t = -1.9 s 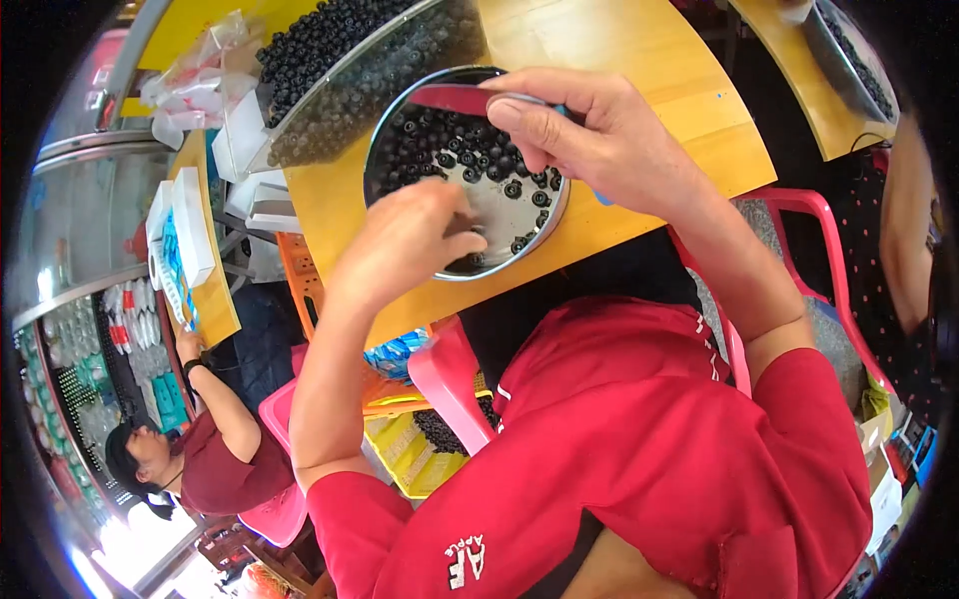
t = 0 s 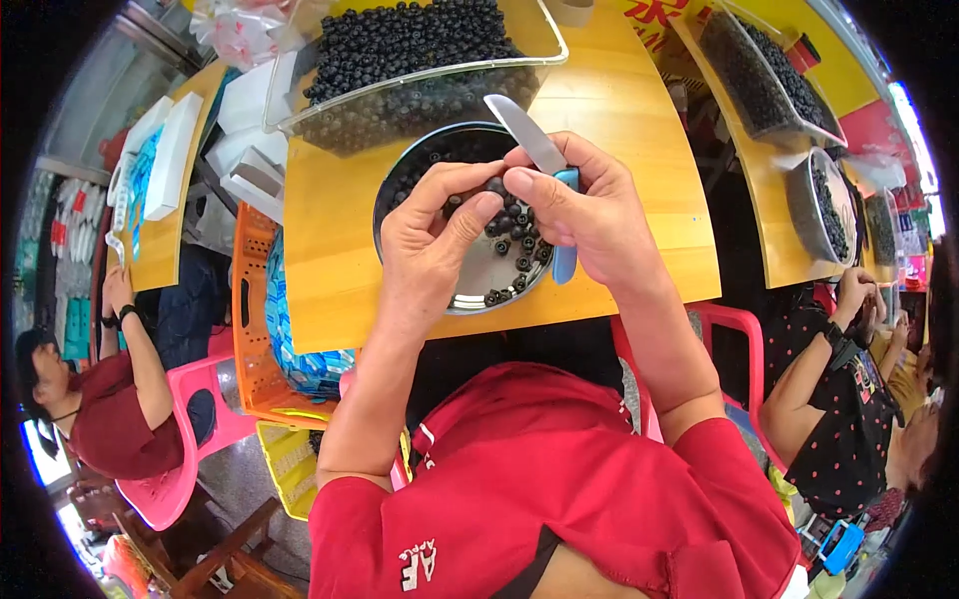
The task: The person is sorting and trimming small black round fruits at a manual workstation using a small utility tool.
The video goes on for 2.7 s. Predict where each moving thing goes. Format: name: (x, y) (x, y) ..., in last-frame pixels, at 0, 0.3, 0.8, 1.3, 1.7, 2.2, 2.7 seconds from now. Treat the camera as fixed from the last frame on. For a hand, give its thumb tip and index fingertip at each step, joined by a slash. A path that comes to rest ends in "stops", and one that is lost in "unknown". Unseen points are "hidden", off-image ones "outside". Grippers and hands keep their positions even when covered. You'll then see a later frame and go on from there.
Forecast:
small knife with blue handle: (551, 165) (556, 173) (532, 175) (526, 189) (517, 193) (514, 191) (534, 173)
small black round fruit: (496, 186) (496, 194) (487, 189) (486, 203) (476, 200) (476, 201) (471, 193)
left hand: (496, 203)/(500, 169) (503, 212)/(502, 178) (489, 207)/(490, 186) (492, 216)/(488, 198) (483, 207)/(481, 189) (473, 215)/(473, 192) (466, 207)/(469, 176)
right hand: (518, 174)/(511, 159) (515, 175)/(511, 155) (533, 181)/(506, 162) (524, 198)/(495, 172) (519, 193)/(487, 169) (515, 195)/(485, 177) (507, 175)/(486, 158)

